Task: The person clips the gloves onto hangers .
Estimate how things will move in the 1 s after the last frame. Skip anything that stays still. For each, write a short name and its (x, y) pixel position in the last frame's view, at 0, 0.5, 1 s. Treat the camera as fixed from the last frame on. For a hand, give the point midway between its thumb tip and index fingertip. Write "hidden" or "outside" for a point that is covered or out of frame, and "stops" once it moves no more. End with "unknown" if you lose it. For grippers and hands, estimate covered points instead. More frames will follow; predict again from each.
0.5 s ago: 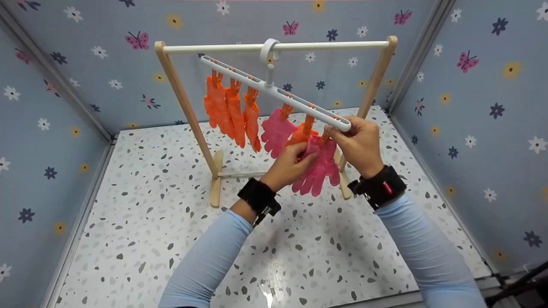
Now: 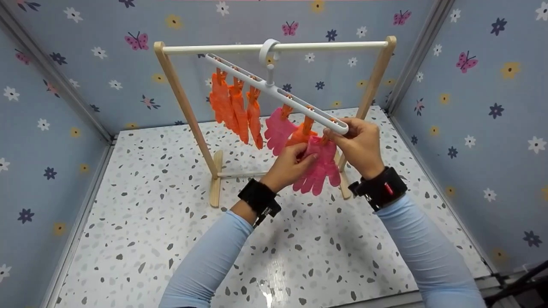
left hand: (312, 153) (309, 155) (300, 154)

